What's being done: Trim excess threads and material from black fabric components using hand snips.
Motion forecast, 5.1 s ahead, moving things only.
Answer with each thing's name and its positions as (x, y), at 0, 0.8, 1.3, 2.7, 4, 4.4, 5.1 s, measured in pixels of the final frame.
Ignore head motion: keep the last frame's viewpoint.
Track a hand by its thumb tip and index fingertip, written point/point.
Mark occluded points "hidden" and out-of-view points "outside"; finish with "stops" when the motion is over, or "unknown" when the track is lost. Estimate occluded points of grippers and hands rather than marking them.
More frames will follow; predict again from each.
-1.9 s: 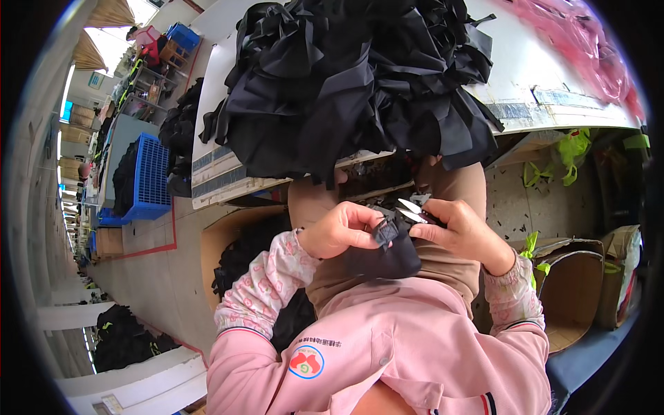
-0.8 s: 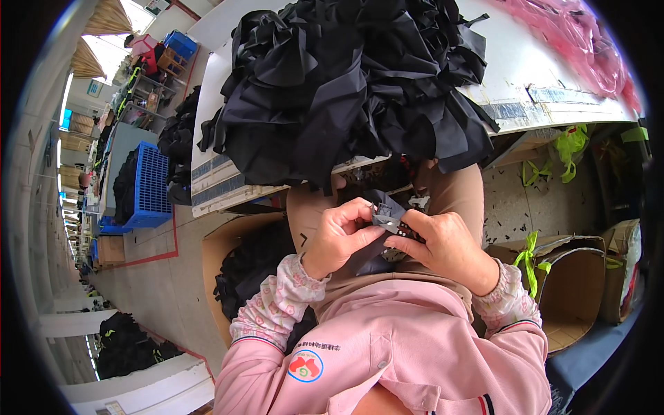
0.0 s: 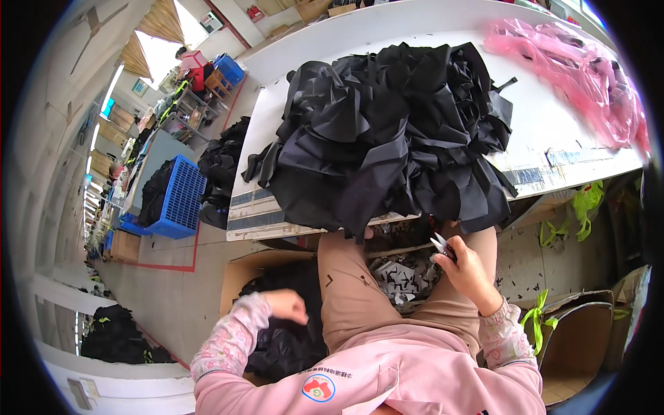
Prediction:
metal thread snips: (444, 247) (451, 267) (429, 262) hidden hidden (451, 198) (480, 223)
black fabric piece: hidden (211, 108) (111, 254) (501, 308) (454, 215) (417, 197) (395, 204)
black fabric piece: hidden hidden hidden (317, 140) (334, 123) stops
left hand: (304, 324)/(301, 318) (140, 83)/(129, 82) unknown
right hand: (438, 258)/(451, 250) (442, 272)/(447, 270) (418, 257)/(412, 259) (544, 273)/(517, 285) (455, 230)/(442, 198) (425, 201)/(429, 184) (448, 225)/(455, 209)

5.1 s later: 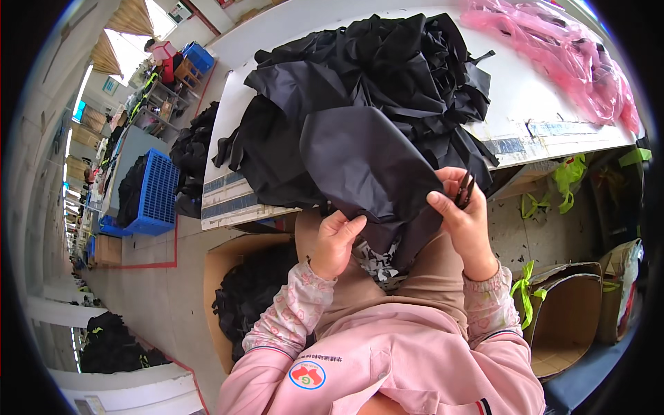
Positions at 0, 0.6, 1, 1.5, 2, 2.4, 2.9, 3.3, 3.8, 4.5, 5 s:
metal thread snips: (464, 193) (476, 191) (454, 207) (421, 230) (418, 233) (420, 219) (422, 204) (393, 234) (391, 234) (396, 237) (400, 239)
black fabric piece: (371, 176) (397, 192) (396, 221) (393, 230) (397, 244) (400, 255) (391, 247) (381, 225) (386, 224) stops
left hand: (361, 220)/(367, 206) (364, 220)/(346, 179) (375, 231)/(381, 204) (371, 232)/(375, 222) (384, 243)/(386, 233) (384, 254)/(386, 244) (379, 246)/(378, 234) (371, 230)/(369, 220) (377, 235)/(375, 228) (380, 243)/(378, 235) (382, 248)/(383, 239)
right hand: (429, 196)/(436, 179) (455, 185)/(459, 175) (393, 226)/(398, 204) (399, 234)/(404, 223) (400, 235)/(409, 231) (394, 241)/(398, 232) (404, 216)/(417, 201) (386, 252)/(394, 258) (378, 251)/(400, 247) (383, 253)/(401, 253) (386, 253)/(404, 256)

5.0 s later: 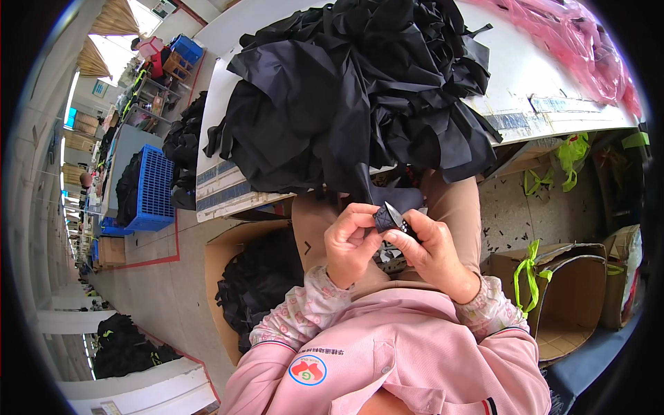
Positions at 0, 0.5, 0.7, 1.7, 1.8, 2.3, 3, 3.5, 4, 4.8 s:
metal thread snips: (400, 222) (415, 224) (413, 229) (414, 231) (413, 231) (422, 232) (412, 263) (410, 267) (424, 225) (411, 230)
black fabric piece: (390, 210) (394, 228) (394, 231) (397, 235) (396, 235) (400, 242) (391, 281) (393, 284) (392, 250) (392, 242)
left hand: (382, 232)/(383, 223) (383, 244)/(387, 232) (383, 245)/(389, 234) (388, 249)/(393, 237) (387, 250)/(392, 238) (389, 255)/(395, 246) (377, 274)/(382, 272) (377, 282)/(382, 282) (390, 234)/(396, 226) (387, 231)/(393, 224)
right hand: (387, 238)/(406, 240) (407, 247)/(427, 236) (408, 253)/(431, 237) (409, 255)/(430, 236) (409, 253)/(430, 235) (414, 252)/(433, 238) (415, 286)/(426, 260) (412, 288)/(424, 266) (415, 251)/(433, 235) (405, 249)/(423, 233)

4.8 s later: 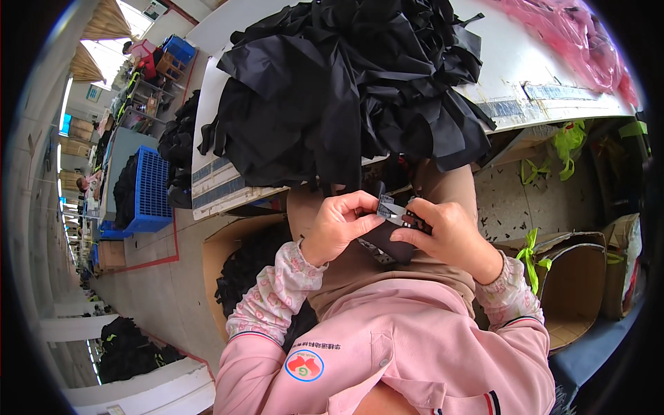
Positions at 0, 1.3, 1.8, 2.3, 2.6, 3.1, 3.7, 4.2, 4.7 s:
metal thread snips: (404, 218) (397, 227) (489, 172) (458, 193) (438, 221) (421, 201) (418, 189) (454, 163) (476, 156)
black fabric piece: (279, 72) (269, 81) (306, 85) (398, 203) (381, 228) (376, 186) (375, 176) (395, 176) (386, 156)
left hand: (380, 220)/(386, 213) (235, 63)/(234, 70) (287, 182)/(264, 164) (367, 227)/(375, 225) (363, 203)/(363, 174) (347, 194)/(342, 187) (335, 181)/(324, 171) (376, 206)/(380, 190) (345, 176)/(349, 166)
right hand: (398, 237)/(417, 221) (392, 240)/(403, 222) (467, 162)/(454, 152) (428, 202)/(424, 198) (409, 240)/(406, 235) (388, 216)/(404, 158) (403, 184)/(401, 167) (422, 156)/(414, 162) (444, 158)/(449, 136)

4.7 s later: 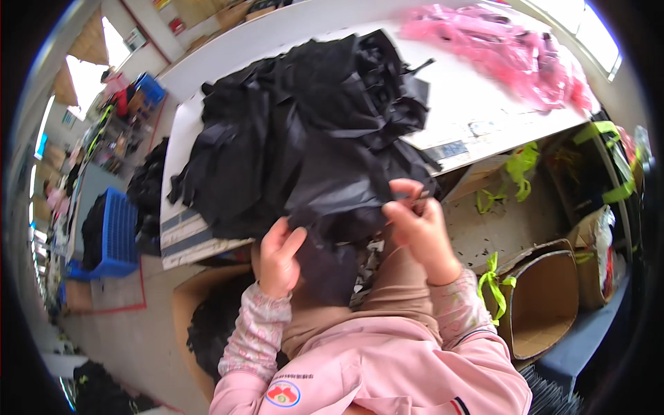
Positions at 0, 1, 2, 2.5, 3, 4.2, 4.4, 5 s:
metal thread snips: (419, 202) (377, 236) (375, 241) (369, 225) (345, 244) (343, 252) (346, 250) (355, 250)
black fabric piece: (337, 213) (328, 248) (346, 267) (343, 273) (328, 243) (329, 242) (329, 242) (338, 255)
left hand: (304, 231)/(306, 222) (323, 246)/(313, 221) (342, 262)/(345, 247) (339, 267)/(339, 257) (327, 250)/(325, 242) (330, 255)/(327, 246) (331, 255)/(328, 245) (337, 261)/(335, 253)
right hand: (389, 208)/(394, 188) (356, 237)/(360, 228) (354, 245)/(362, 237) (345, 244)/(348, 225) (349, 255)/(352, 272) (332, 266)/(353, 261) (334, 265)/(353, 262) (343, 264)/(361, 263)

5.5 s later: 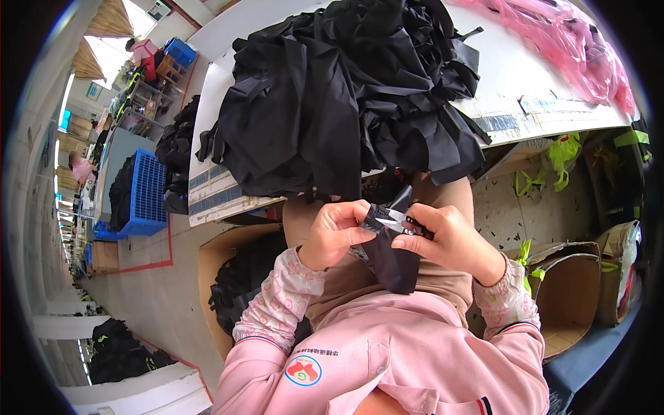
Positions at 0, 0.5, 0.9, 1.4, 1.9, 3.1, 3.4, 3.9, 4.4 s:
metal thread snips: (404, 223) (403, 230) (411, 238) (412, 246) (413, 249) (417, 230) (405, 229) stops
black fabric piece: (391, 247) (391, 251) (391, 258) (381, 268) (380, 271) (376, 261) (384, 236) (386, 239) (388, 242)
left hand: (373, 236)/(376, 227) (379, 245)/(383, 238) (373, 250)/(378, 244) (366, 260)/(371, 257) (371, 262)/(375, 259) (380, 250)/(387, 246) (373, 225)/(382, 214) unknown
right hand: (397, 246)/(419, 234) (397, 251)/(422, 238) (409, 258)/(434, 245) (412, 266)/(431, 247) (414, 270)/(432, 249) (414, 254)/(431, 237) (396, 250)/(415, 232) stops

